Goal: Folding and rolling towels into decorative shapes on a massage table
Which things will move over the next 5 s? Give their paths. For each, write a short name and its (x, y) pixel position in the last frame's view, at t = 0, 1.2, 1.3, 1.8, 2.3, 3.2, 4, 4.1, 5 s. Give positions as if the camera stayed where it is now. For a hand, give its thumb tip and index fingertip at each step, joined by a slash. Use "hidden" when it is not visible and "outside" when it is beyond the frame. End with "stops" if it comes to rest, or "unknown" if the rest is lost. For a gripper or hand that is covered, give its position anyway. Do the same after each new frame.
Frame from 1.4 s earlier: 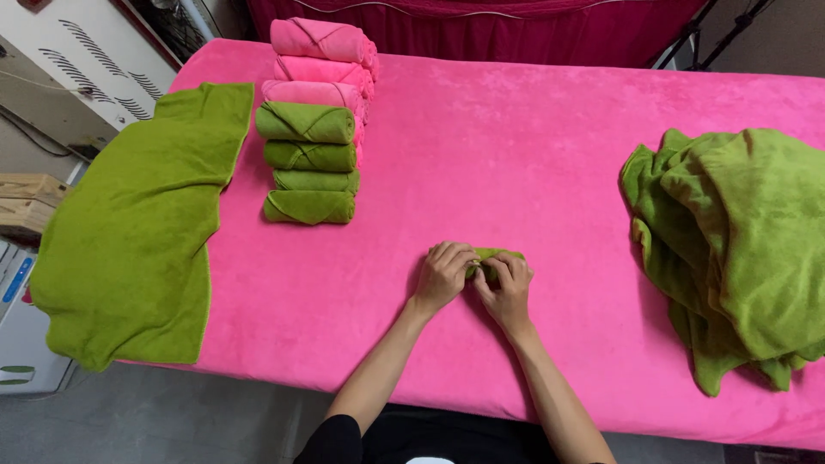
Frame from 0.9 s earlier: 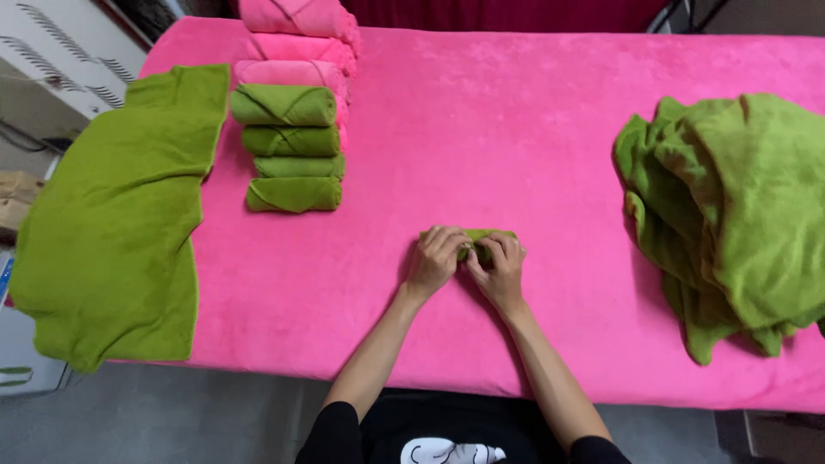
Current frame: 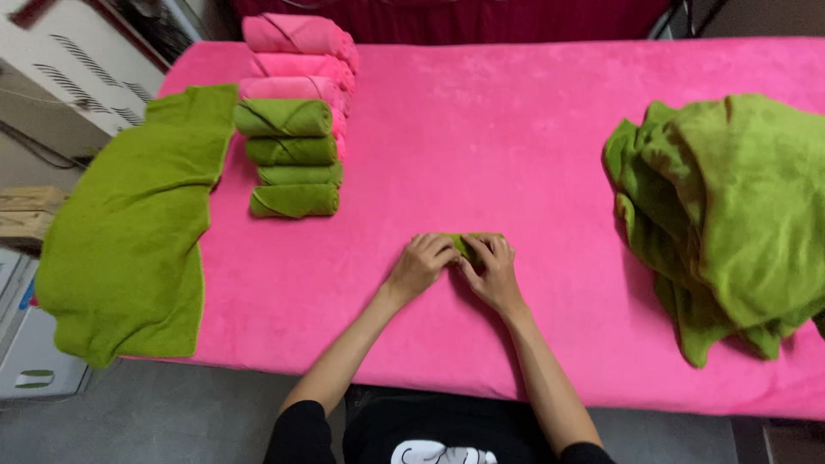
rolled green towel: (459, 249) (459, 248) (458, 247) (459, 248) (458, 248) (442, 248) (439, 247) (439, 247) (455, 249)
left hand: (448, 253)/(454, 255) (456, 253)/(460, 236) (457, 254)/(459, 237) (458, 254)/(459, 244) (456, 253)/(456, 246) (453, 250)/(448, 246) (450, 250)/(452, 241) (451, 248)/(453, 239) (462, 236)/(463, 232)
right hand: (459, 259)/(463, 235) (463, 255)/(467, 238) (464, 253)/(465, 240) (465, 254)/(465, 240) (462, 255)/(465, 240) (461, 246)/(464, 241) (458, 246)/(459, 239) (461, 242)/(460, 238) (485, 225)/(485, 210)

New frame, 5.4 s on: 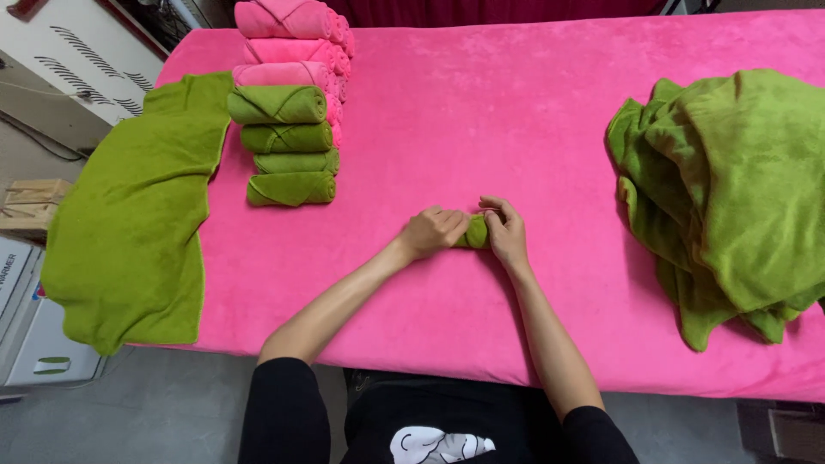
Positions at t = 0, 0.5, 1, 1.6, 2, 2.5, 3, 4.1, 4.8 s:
rolled green towel: (458, 231) (449, 235) (451, 235) (461, 272) (466, 265) (459, 247) (459, 218) (466, 182) (454, 203)
left hand: (463, 222)/(464, 220) (463, 253)/(468, 227) (464, 243)/(464, 225) (469, 282)/(473, 263) (470, 265)/(469, 252) (464, 209)/(464, 220) (479, 228)/(470, 195) (471, 155)/(466, 147) (433, 219)/(432, 187)
right hand: (488, 213)/(480, 196) (489, 213)/(481, 199) (489, 212)/(486, 197) (499, 243)/(502, 227) (477, 296)/(474, 285) (452, 259)/(454, 242) (456, 213)/(462, 203) (456, 165)/(460, 166) (432, 229)/(442, 188)

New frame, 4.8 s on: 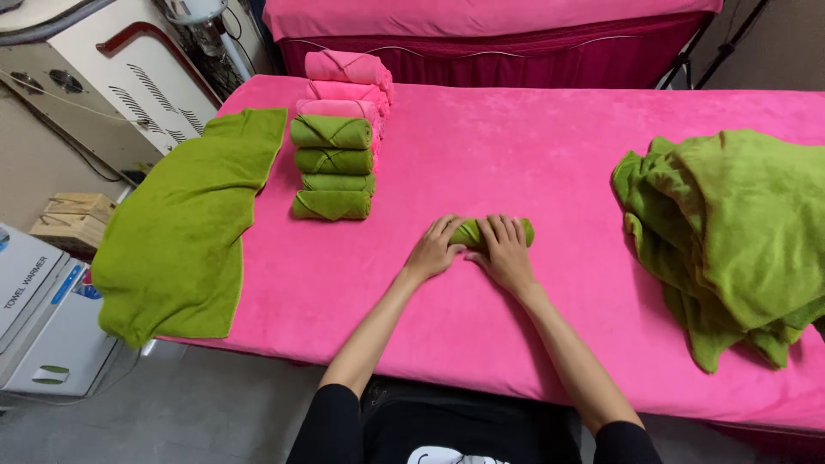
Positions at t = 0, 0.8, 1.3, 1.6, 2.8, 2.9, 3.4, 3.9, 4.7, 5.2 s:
rolled green towel: (487, 232) (485, 275) (487, 268) (487, 263) (490, 225) (489, 221) (495, 218) (491, 259) (490, 242) (488, 261)
left hand: (466, 247)/(468, 216) (470, 258)/(468, 240) (485, 257)/(470, 234) (514, 299)/(509, 256) (503, 219)/(501, 196) (502, 215)/(500, 193) (472, 217)/(475, 200) (464, 246)/(464, 242) (464, 254)/(458, 226) (473, 272)/(474, 244)
right hand: (464, 256)/(477, 217) (471, 281)/(469, 264) (477, 277)/(475, 260) (473, 275)/(474, 248) (485, 223)/(486, 222) (484, 218)/(485, 216) (478, 215)/(488, 204) (472, 262)/(474, 250) (466, 242)/(471, 221) (507, 272)/(509, 243)

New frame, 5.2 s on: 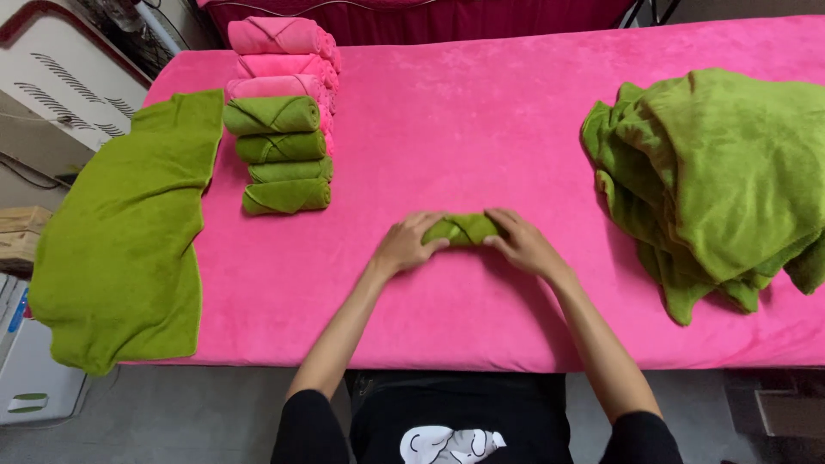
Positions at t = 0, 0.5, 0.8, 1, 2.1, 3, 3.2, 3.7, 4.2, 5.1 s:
rolled green towel: (464, 231) (466, 248) (465, 263) (463, 264) (462, 266) (460, 229) (456, 217) (449, 187) (449, 167) (453, 200)
left hand: (450, 245)/(449, 214) (496, 270)/(488, 209) (498, 277)/(493, 251) (497, 278)/(494, 253) (439, 287)/(447, 255) (441, 239)/(441, 212) (423, 214)/(415, 194) (399, 208)/(396, 192) (398, 209)/(401, 194) (434, 210)/(418, 178)
right hand: (485, 240)/(484, 209) (502, 256)/(515, 239) (514, 266)/(507, 249) (512, 269)/(506, 253) (477, 287)/(475, 264) (460, 244)/(471, 217) (441, 243)/(444, 220) (424, 193)/(438, 168) (417, 151)/(435, 151) (471, 223)/(479, 184)

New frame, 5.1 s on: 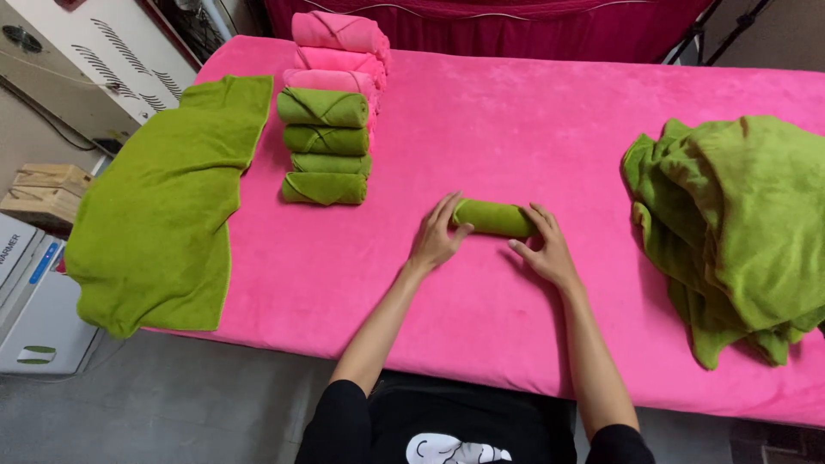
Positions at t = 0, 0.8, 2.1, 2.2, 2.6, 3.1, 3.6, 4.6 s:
rolled green towel: (494, 219) (494, 298) (489, 274) (487, 275) (487, 272) (482, 238) (456, 212) (430, 215)
left hand: (473, 226)/(461, 192) (476, 289)/(474, 267) (450, 259)/(448, 237) (460, 275)/(451, 243) (458, 263)/(445, 236) (513, 281)/(514, 224) (475, 206)/(462, 182) (441, 230)/(432, 192)
right hand: (508, 244)/(522, 206) (525, 277)/(528, 256) (526, 275)/(534, 246) (516, 298)/(526, 257) (524, 283)/(539, 251) (577, 267)/(567, 251) (556, 265)/(566, 248) (531, 237)/(530, 220)

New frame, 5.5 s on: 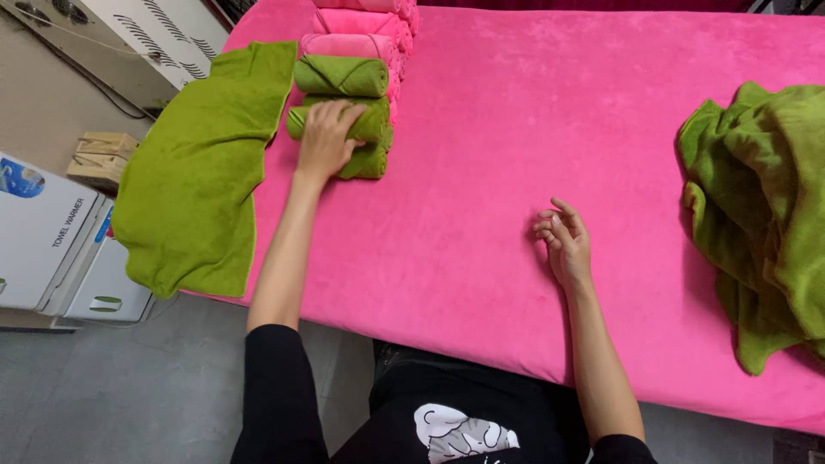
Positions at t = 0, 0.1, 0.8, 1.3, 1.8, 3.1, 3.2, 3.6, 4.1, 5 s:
loose green towel: (794, 200) (794, 200) (794, 200) (794, 200) outside (508, 222) (506, 224) (512, 224) (496, 237) (487, 244)
left hand: (356, 142)/(366, 107) (361, 151)/(369, 115) (482, 220)/(479, 202) (483, 223)/(479, 204) (481, 224)/(479, 201) (440, 194)/(450, 185) (450, 198)/(458, 184) (471, 215)/(468, 203) (412, 183)/(405, 177) (405, 227)/(408, 205)
right hand: (553, 216)/(554, 198) (553, 216)/(554, 198) (546, 222)/(550, 203) (542, 220)/(547, 203) (785, 199)/outside (551, 223)/(561, 209) (556, 223)/(562, 209) (555, 221)/(566, 205) (602, 224)/(594, 221) (579, 250)/(585, 237)

